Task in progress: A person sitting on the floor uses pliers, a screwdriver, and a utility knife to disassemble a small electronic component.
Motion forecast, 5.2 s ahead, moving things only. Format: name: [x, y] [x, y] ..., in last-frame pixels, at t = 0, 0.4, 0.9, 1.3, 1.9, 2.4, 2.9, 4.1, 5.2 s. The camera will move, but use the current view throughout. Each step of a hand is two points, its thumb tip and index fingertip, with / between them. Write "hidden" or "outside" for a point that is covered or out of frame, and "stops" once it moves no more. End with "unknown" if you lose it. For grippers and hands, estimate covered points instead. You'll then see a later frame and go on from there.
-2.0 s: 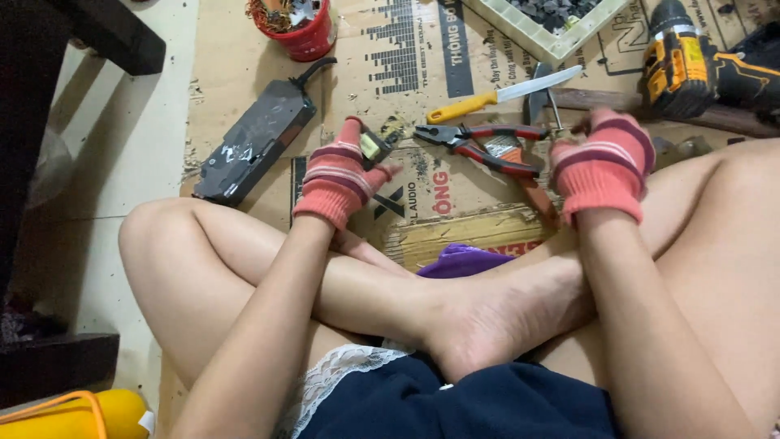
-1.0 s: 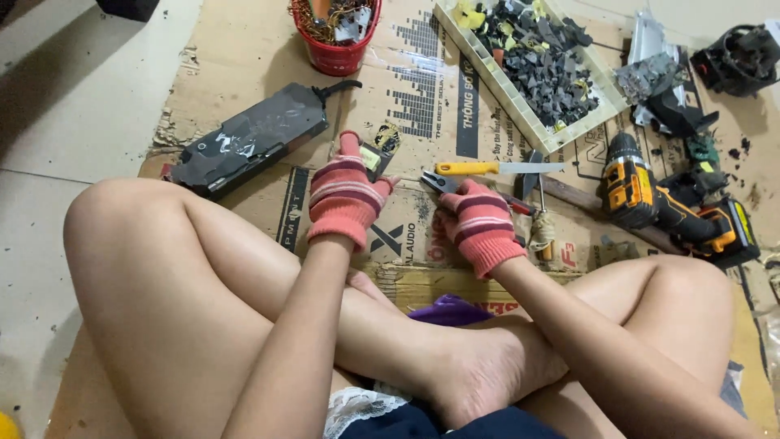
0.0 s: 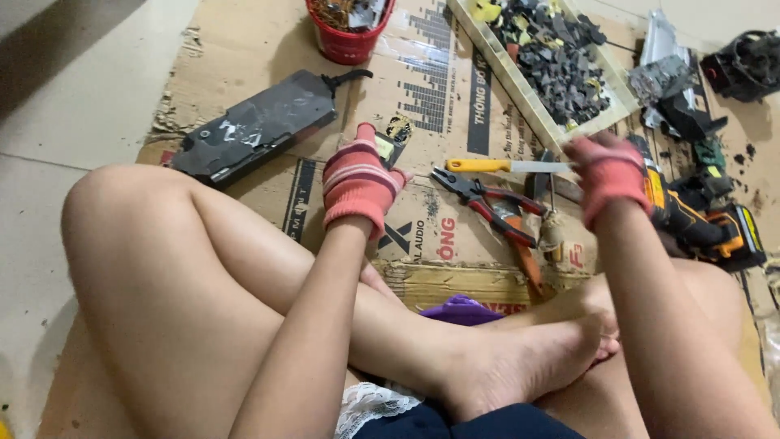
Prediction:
small circuit board with yellow transformer: [389, 143] [394, 155] [418, 179] [419, 197] [425, 202] [425, 205] [423, 210] [418, 210] [405, 207]
screwdriver with wrapped wooden handle: [551, 227] [551, 227] [583, 215] [504, 230] [458, 241] [463, 224] [475, 254] [461, 258] [441, 248]
left hand: [408, 179]/[375, 138] [415, 193]/[393, 154] [423, 205]/[408, 169] [430, 224]/[416, 190] [432, 226]/[415, 203] [437, 227]/[417, 199] [441, 218]/[424, 197] [423, 228]/[412, 208] [414, 230]/[402, 200]
right hand: [560, 144]/[571, 137] [571, 216]/[585, 208] [571, 233]/[577, 211] [516, 244]/[502, 219] [466, 249]/[452, 234] [466, 234]/[456, 222] [491, 262]/[481, 241] [466, 260]/[461, 246] [451, 251]/[445, 236]

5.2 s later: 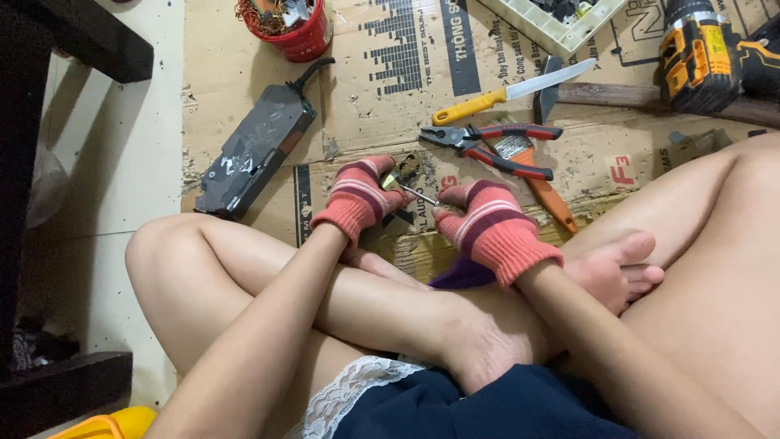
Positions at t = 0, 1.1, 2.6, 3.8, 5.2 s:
screwdriver with wrapped wooden handle: [441, 207] [419, 198] [425, 172] [403, 195] [411, 202]
left hand: [412, 196]/[398, 169] [404, 193]/[393, 179] [405, 192]/[396, 173] [399, 185]/[396, 168] [398, 188]/[396, 169]
right hand: [442, 209]/[441, 194] [418, 206]/[422, 200] [434, 180]/[420, 172] [411, 202]/[400, 191] [414, 205]/[390, 188]

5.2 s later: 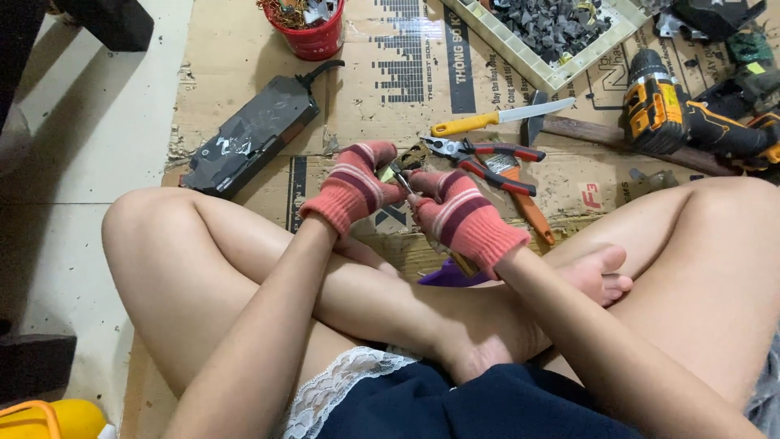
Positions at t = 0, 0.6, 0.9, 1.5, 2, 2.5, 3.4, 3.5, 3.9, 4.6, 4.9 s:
small circuit board with yellow transformer: [397, 167] [402, 176] [407, 180] [402, 180] [402, 169] [392, 166] [392, 174] stops
screwdriver with wrapped wooden handle: [414, 199] [414, 205] [414, 201] [411, 201] [422, 191] [474, 211] [431, 214] [433, 215] [432, 209] [433, 194] [414, 193]
left hand: [398, 187]/[397, 171] [400, 193]/[402, 169] [406, 200]/[405, 176] [407, 194]/[403, 169] [402, 186]/[398, 169] [401, 184]/[388, 154] [402, 193]/[388, 165] [401, 193]/[389, 167] stops
right hand: [419, 201]/[394, 184] [416, 204]/[400, 192] [417, 205]/[399, 192] [412, 202]/[402, 188] [415, 183]/[419, 173] [452, 186]/[454, 183] [431, 225]/[426, 204] [433, 222]/[429, 204] [435, 208]/[429, 199] [436, 196]/[432, 201] [415, 200]/[415, 204]

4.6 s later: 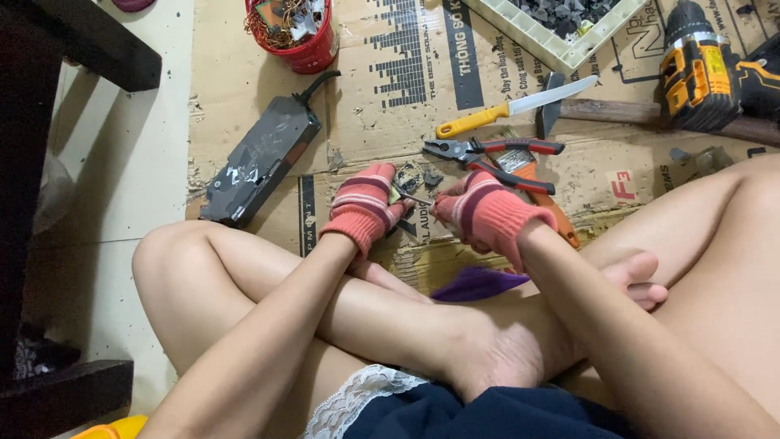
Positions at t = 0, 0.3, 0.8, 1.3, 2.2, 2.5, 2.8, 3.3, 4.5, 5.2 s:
small circuit board with yellow transformer: [402, 185] [403, 185] [402, 184] [401, 188] [399, 185] [400, 183] [390, 158] [386, 161] [392, 176] [401, 175]
screwdriver with wrapped wooden handle: [435, 206] [417, 205] [408, 212] [427, 220] [424, 222] [424, 222] [424, 216] [427, 217] [423, 218] [443, 215]
left hand: [409, 203]/[392, 180] [409, 204]/[392, 180] [412, 200]/[393, 177] [411, 202]/[391, 180] [405, 203]/[393, 177] [404, 204]/[395, 175] [404, 187]/[389, 149] [392, 162]/[376, 161] [407, 193]/[387, 171] [390, 160]/[385, 161]
right hand: [436, 212]/[437, 211] [417, 215]/[422, 214] [387, 252]/[395, 244] [417, 243]/[422, 234] [426, 229]/[428, 219] [425, 229]/[430, 220] [423, 219]/[429, 205] [429, 223]/[432, 208] [430, 223]/[428, 220] [438, 223]/[436, 218]

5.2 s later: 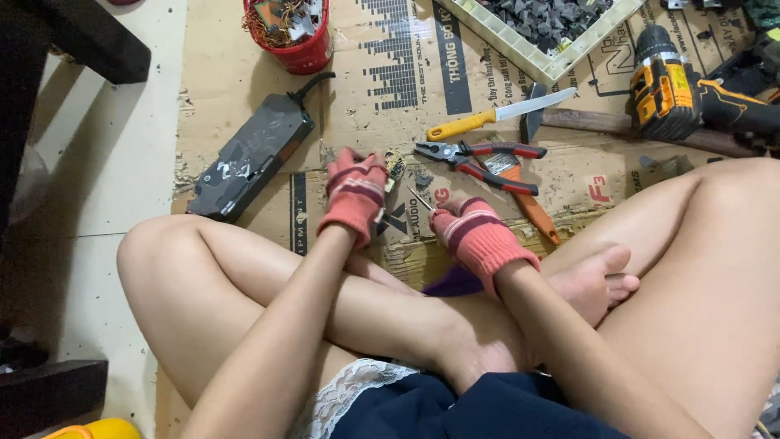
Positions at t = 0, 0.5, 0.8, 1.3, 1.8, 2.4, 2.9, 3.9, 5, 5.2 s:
small circuit board with yellow transformer: [391, 173] [398, 198] [404, 179] [382, 170] [398, 189] stops
screwdriver with wrapped wooden handle: [433, 211] [428, 209] [460, 189] [443, 202] [436, 197] [430, 169] [404, 153] [446, 157] [411, 165] [415, 171]
left hand: [381, 158]/[375, 159] [402, 175]/[395, 179] [412, 186]/[398, 190] [392, 184]/[374, 189] [406, 172]/[379, 181] [391, 179]/[361, 176] [393, 177]/[367, 176] [403, 177]/[380, 178] [385, 193]/[373, 175] [406, 175]/[376, 171]
right hand: [428, 218]/[425, 214] [430, 213]/[423, 202] [463, 198]/[458, 186] [444, 207]/[442, 198] [436, 202]/[429, 192] [436, 167]/[431, 172] [407, 165]/[399, 162] [435, 149]/[446, 158] [413, 181]/[426, 187] [415, 187]/[425, 190]

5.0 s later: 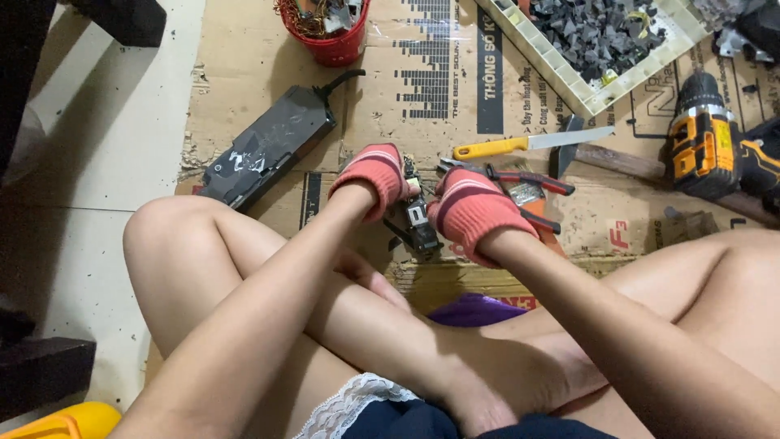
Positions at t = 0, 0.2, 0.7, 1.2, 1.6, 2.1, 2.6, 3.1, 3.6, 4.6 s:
small circuit board with yellow transformer: [416, 210] [417, 208] [417, 210] [413, 209] [423, 224] [421, 195] [416, 202] stops
screwdriver with wrapped wooden handle: [436, 195] [440, 201] [440, 202] [436, 187] [486, 215] [470, 228] [466, 209] [441, 240] [434, 224] [447, 205]
left hand: [401, 210]/[391, 188] [425, 194]/[394, 183] [425, 193]/[394, 178] [419, 189]/[393, 177] [442, 209]/[420, 197] [425, 191]/[409, 178] [404, 215]/[396, 202] [402, 216]/[393, 206] [398, 219]/[388, 210] [391, 217]/[387, 207]
right hand: [437, 213]/[448, 218] [438, 220]/[447, 221] [434, 209]/[438, 204] [432, 198]/[430, 184] [489, 227]/[482, 207] [468, 240]/[465, 222] [462, 227]/[458, 208] [449, 242]/[440, 235] [445, 221]/[437, 212] [441, 239]/[435, 228]

